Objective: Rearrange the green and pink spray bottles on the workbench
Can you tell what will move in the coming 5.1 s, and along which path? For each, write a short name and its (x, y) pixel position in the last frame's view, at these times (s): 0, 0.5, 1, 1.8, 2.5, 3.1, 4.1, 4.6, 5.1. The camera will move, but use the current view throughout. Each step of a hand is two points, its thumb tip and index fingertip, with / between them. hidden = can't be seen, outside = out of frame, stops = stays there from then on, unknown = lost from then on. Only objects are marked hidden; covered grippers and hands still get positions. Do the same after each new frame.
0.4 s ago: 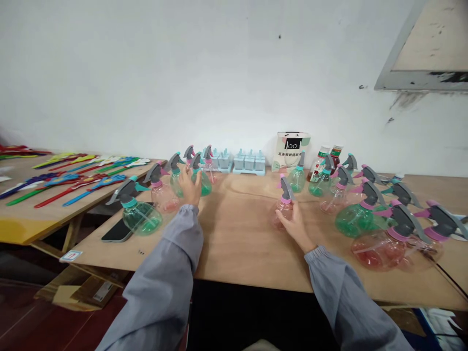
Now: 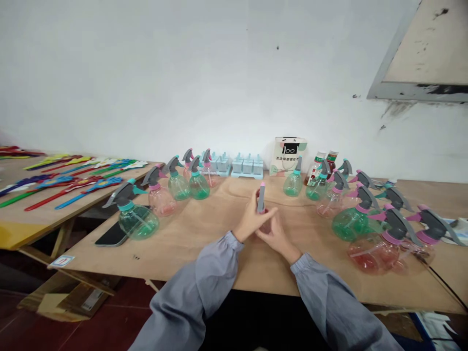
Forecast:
pink spray bottle: (263, 216) (249, 219) (246, 221) (246, 229) (245, 228) (245, 230) (187, 210) (184, 203) (182, 197)
green spray bottle with teal collar: (292, 181) (292, 182) (282, 209) (282, 217) stops
left hand: (275, 210)/(262, 186) (255, 200)/(250, 190) (244, 200)/(247, 193) (244, 202)/(245, 199) (241, 202)/(246, 196) (241, 204)/(244, 200) (189, 183)/(184, 185) unknown
right hand: (257, 225)/(261, 210) (288, 175)/(302, 170) (278, 213)/(289, 198) (277, 222)/(286, 205) stops

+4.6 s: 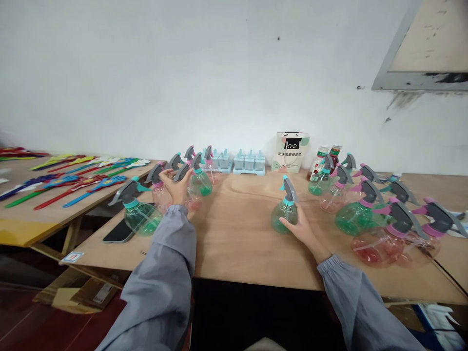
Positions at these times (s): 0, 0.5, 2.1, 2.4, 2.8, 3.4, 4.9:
pink spray bottle: (188, 200) (185, 194) (193, 191) stops
green spray bottle with teal collar: (284, 214) (285, 213) (248, 221) (254, 220) (254, 221) (255, 221) (195, 216)
pink spray bottle: (380, 244) (380, 244) (311, 220) (293, 206) stops
right hand: (280, 217)/(288, 202) (280, 217)/(287, 201) (310, 211)/(311, 206) (291, 197)/(295, 193) stops

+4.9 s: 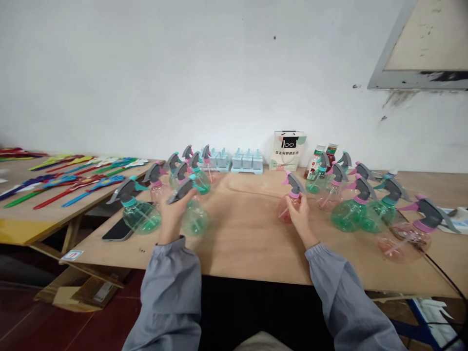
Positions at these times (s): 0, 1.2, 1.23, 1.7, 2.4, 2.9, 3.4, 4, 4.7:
green spray bottle with teal collar: (192, 214) (171, 208) stops
pink spray bottle: (290, 206) (288, 206) (287, 206) (270, 210) (249, 213) (250, 213) (250, 219) (249, 215) (247, 218)
green spray bottle with pink collar: (350, 213) (350, 213) (350, 213) (350, 213) (329, 214) (283, 204) stops
right hand: (287, 197)/(293, 194) (287, 199)/(290, 193) (287, 199)/(289, 193) (279, 210)/(280, 195) (326, 202)/(346, 195) (279, 195)/(286, 194) (281, 198)/(288, 198) stops

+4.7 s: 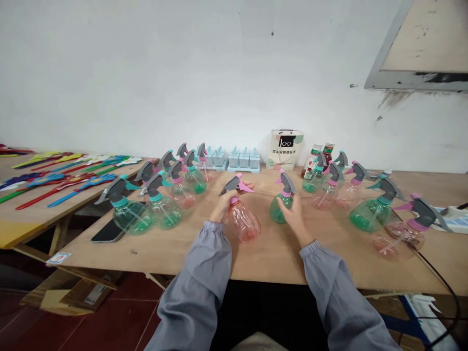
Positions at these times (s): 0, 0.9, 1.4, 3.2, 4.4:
pink spray bottle: (244, 218) (231, 197) (221, 172) (224, 170) (224, 170)
green spray bottle with pink collar: (281, 205) (282, 206) (280, 206) (246, 211) (247, 218)
pink spray bottle: (325, 193) (325, 193) (325, 193) (328, 192) (278, 206)
left hand: (241, 195)/(247, 186) (236, 206)/(223, 195) (229, 176)/(215, 170) (247, 186)/(246, 177) (239, 192)/(241, 187)
right hand: (279, 198)/(285, 195) (278, 198)/(285, 197) (278, 198)/(284, 197) (321, 183)/(333, 181) (273, 202)/(280, 195)

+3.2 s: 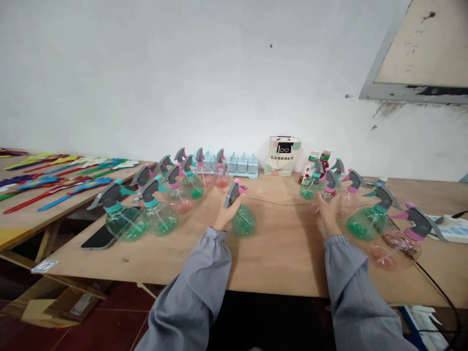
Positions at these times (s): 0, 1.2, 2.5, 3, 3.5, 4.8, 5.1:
green spray bottle with pink collar: (242, 217) (243, 225) (243, 224) (209, 211) (208, 199) (213, 185) (213, 185)
pink spray bottle: (325, 199) (275, 212) (276, 212) (276, 212) (276, 213) (264, 216) (258, 219)
left hand: (244, 192)/(243, 182) (236, 198)/(238, 193) (242, 198)/(245, 194) (216, 194)/(211, 190) (214, 202)/(201, 192) (274, 211)/(260, 185) (267, 205)/(257, 184)
right hand: (318, 190)/(330, 187) (270, 208)/(277, 201) (270, 209)/(277, 203) (270, 209)/(277, 203) (270, 209)/(277, 203) (261, 218)/(263, 207) (268, 214)/(269, 199)

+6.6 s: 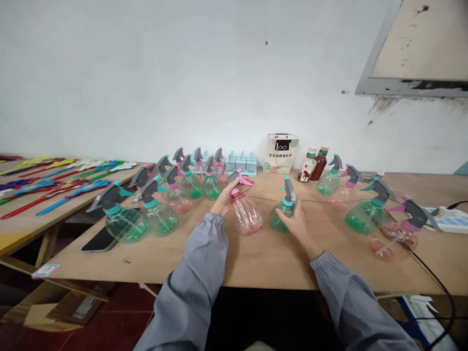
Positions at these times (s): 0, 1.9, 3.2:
pink spray bottle: (246, 212) (248, 223) hidden
left hand: (241, 180)/(246, 179) (250, 197)/(254, 195) unknown

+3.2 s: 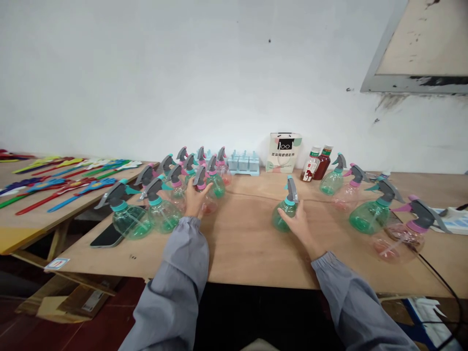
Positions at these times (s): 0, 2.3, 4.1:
green spray bottle with teal collar: (284, 214) (244, 217) (253, 226)
pink spray bottle: (399, 239) (299, 213) (285, 207)
right hand: (278, 208)/(290, 204) (295, 218)/(305, 203) (278, 213)/(287, 195)

